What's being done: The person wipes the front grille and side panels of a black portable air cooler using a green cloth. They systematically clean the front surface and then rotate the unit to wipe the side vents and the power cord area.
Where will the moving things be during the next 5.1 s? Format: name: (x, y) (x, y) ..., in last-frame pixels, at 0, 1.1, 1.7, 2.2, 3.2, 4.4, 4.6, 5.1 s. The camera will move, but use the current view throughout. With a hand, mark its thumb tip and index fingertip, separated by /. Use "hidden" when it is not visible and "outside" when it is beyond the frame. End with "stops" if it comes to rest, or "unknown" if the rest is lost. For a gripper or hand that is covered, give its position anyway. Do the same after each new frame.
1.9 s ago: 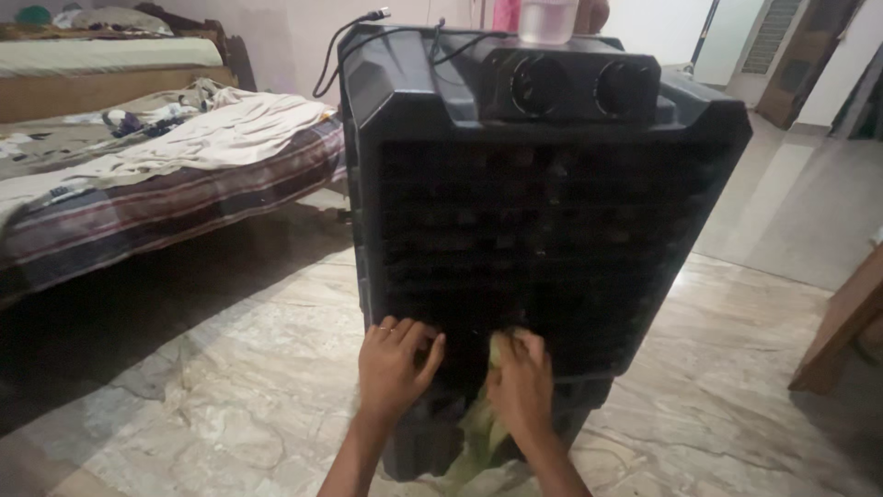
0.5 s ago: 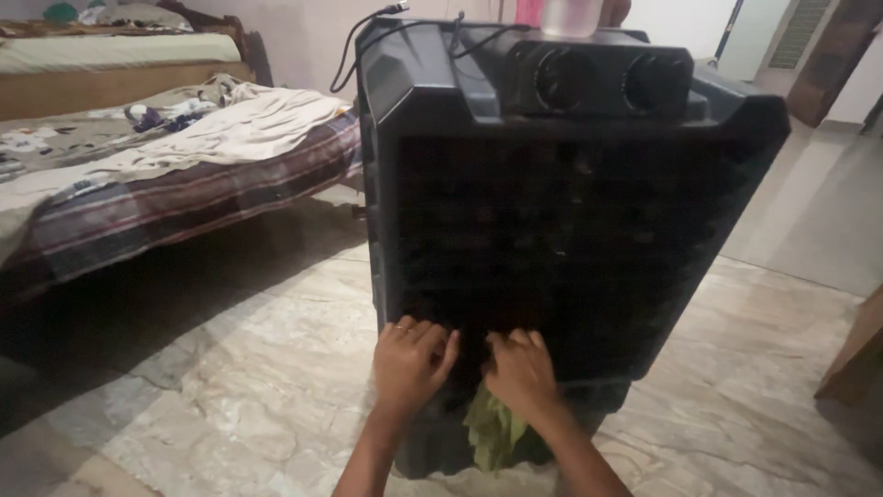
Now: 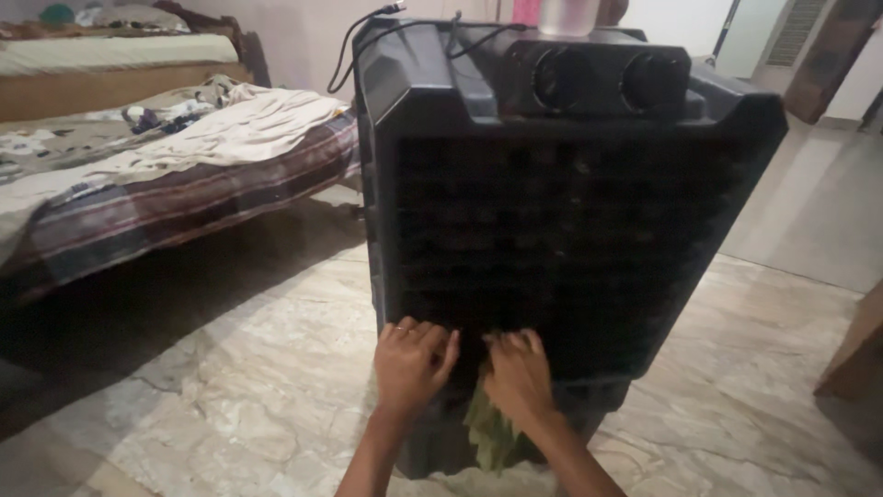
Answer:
green cloth: (490, 422) (495, 425) (498, 419) (500, 404) (476, 367) (516, 318) (509, 298) (508, 328)
left hand: (454, 332)/(440, 349) (454, 333)/(440, 349) (454, 334)/(442, 348) (455, 334)/(440, 350) (443, 329)/(453, 329) (462, 308)/(459, 287) (458, 308)/(457, 296) (437, 305)/(439, 300)
right hand: (487, 362)/(488, 332) (495, 380)/(485, 334) (477, 371)/(493, 358) (522, 356)/(513, 329) (569, 334)/(563, 307) (521, 321)/(538, 276) (482, 335)/(474, 292) (516, 321)/(517, 268)

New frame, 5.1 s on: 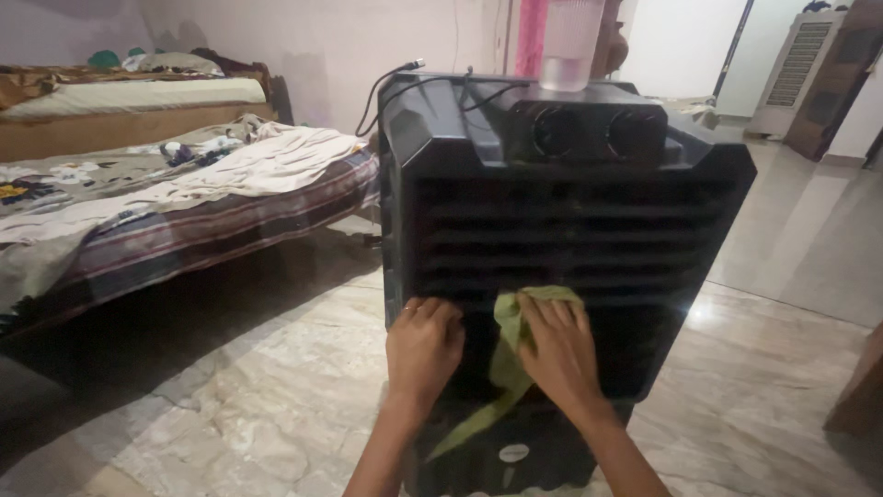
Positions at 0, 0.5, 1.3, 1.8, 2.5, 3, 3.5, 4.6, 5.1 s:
green cloth: (516, 345) (506, 340) (506, 340) (500, 334) (502, 339) (502, 338) (519, 331) (554, 300) (503, 356)
left hand: (452, 321)/(454, 316) (455, 321)/(458, 316) (462, 319)/(464, 308) (459, 322)/(463, 308) (459, 325)/(462, 311) (460, 324)/(458, 309) (465, 314)/(466, 294) (461, 317)/(454, 254) (461, 314)/(455, 261)
right hand: (523, 339)/(524, 290) (505, 342)/(498, 294) (504, 331)/(503, 304) (497, 332)/(496, 306) (498, 334)/(502, 291) (496, 335)/(498, 292) (530, 342)/(511, 302) (558, 300)/(576, 256) (465, 301)/(469, 277)

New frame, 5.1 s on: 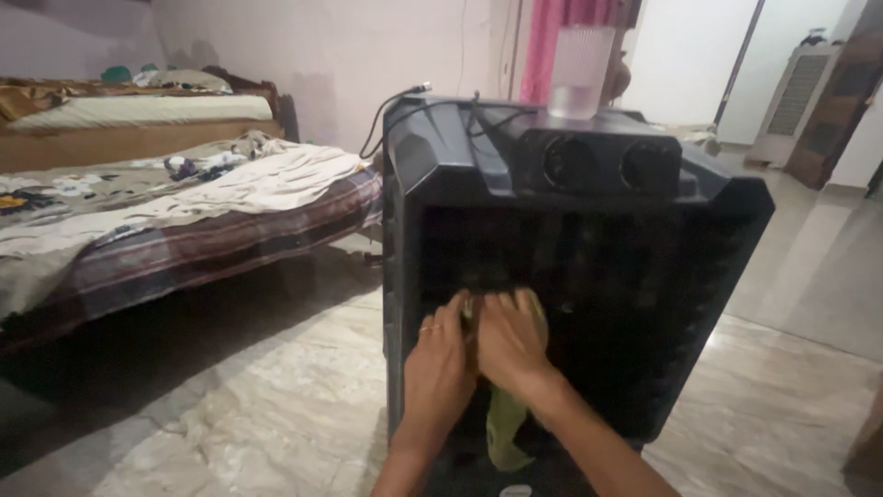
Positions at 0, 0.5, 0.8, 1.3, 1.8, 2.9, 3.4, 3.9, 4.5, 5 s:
green cloth: (509, 393) (497, 389) (508, 374) (510, 379) (511, 391) (524, 376) (516, 384) (516, 381) (513, 390) (522, 395)
left hand: (465, 349)/(460, 293) (471, 349)/(459, 297) (460, 356)/(461, 308) (464, 353)/(469, 313) (461, 350)/(465, 318) (443, 339)/(443, 309) stops
right hand: (469, 333)/(474, 308) (477, 327)/(473, 316) (498, 337)/(499, 296) (497, 343)/(497, 312) (479, 332)/(478, 305) (460, 338)/(476, 306) (468, 345)/(467, 299) (469, 347)/(469, 306) (485, 333)/(473, 309) (467, 324)/(462, 310)

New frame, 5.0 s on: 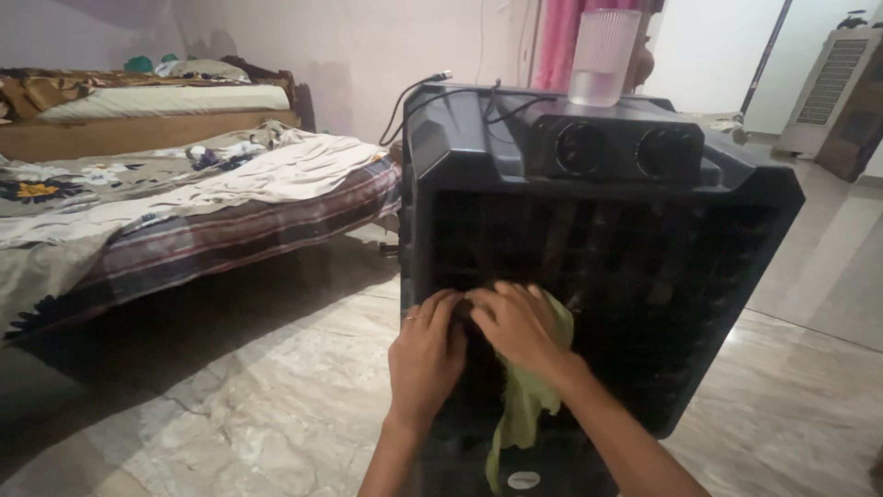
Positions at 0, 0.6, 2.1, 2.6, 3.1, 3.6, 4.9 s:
green cloth: (530, 380) (529, 380) (554, 386) (698, 412) (578, 445) (601, 369) (569, 352)
left hand: (455, 325)/(457, 293) (458, 339)/(449, 327) (465, 343)/(448, 331) (519, 376)/(513, 366) (551, 401)/(548, 398) (582, 420)/(568, 401) (569, 356)/(560, 351)
right hand: (477, 309)/(473, 296) (477, 316)/(477, 294) (573, 348)/(560, 351) (703, 314)/(679, 319) (603, 398)/(600, 397) (693, 292)/(677, 290) (582, 287)/(573, 266)

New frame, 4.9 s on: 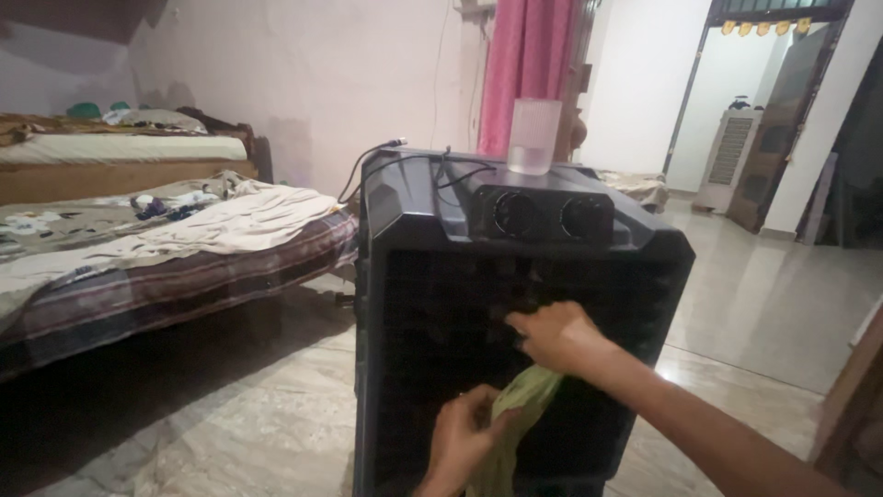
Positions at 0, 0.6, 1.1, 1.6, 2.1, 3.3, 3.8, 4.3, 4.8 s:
green cloth: (517, 407) (518, 408) (519, 406) (503, 431) (499, 433) (502, 424) (494, 425) (486, 418) (492, 422)
left hand: (516, 412)/(508, 407) (515, 413)/(507, 405) (503, 418)/(499, 408) (496, 426)/(494, 421) (487, 425)/(480, 414) stops
right hand: (527, 342)/(519, 322) (534, 338)/(513, 314) (541, 346)/(521, 310) (517, 377)/(503, 341) (511, 387)/(493, 351) (543, 385)/(506, 349) (533, 366)/(514, 344) (524, 358)/(512, 344) (531, 372)/(495, 351)

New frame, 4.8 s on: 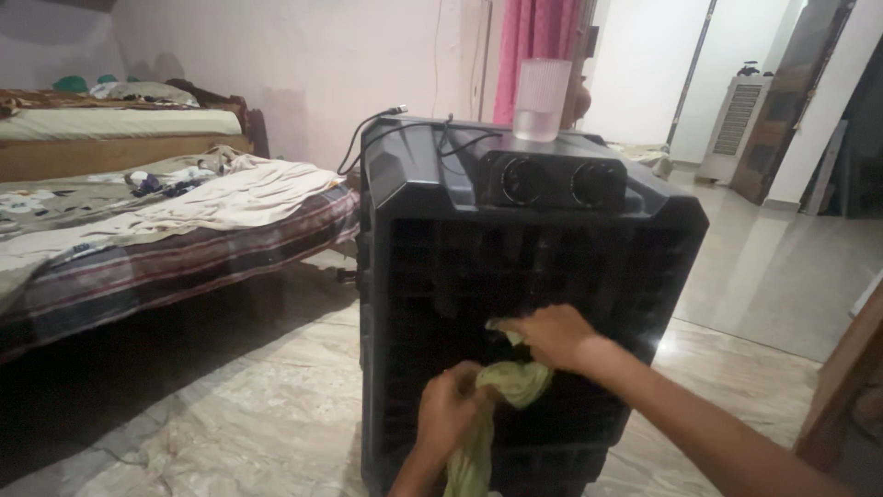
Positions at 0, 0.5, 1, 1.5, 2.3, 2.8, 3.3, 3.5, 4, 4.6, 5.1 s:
green cloth: (499, 391) (505, 391) (543, 417) (499, 463) (507, 496) outside (524, 490) (544, 478) (553, 466) (550, 475) (549, 481)
left hand: (490, 392)/(485, 378) (487, 392)/(486, 380) (523, 435)/(517, 419) (494, 409)/(490, 415) (491, 432)/(478, 441) (512, 442)/(498, 455) (524, 434)/(506, 441) (522, 429)/(501, 429) (486, 379)/(498, 418) (476, 373)/(490, 406) (474, 374)/(486, 406)
right hand: (538, 342)/(502, 323) (542, 345)/(498, 321) (577, 366)/(559, 354) (575, 408)/(566, 398) (531, 428)/(520, 427) (532, 434)/(523, 440) (528, 456)/(522, 442) (557, 411)/(546, 412) (568, 395)/(557, 393) (558, 413)/(549, 391) (557, 439)/(539, 383)

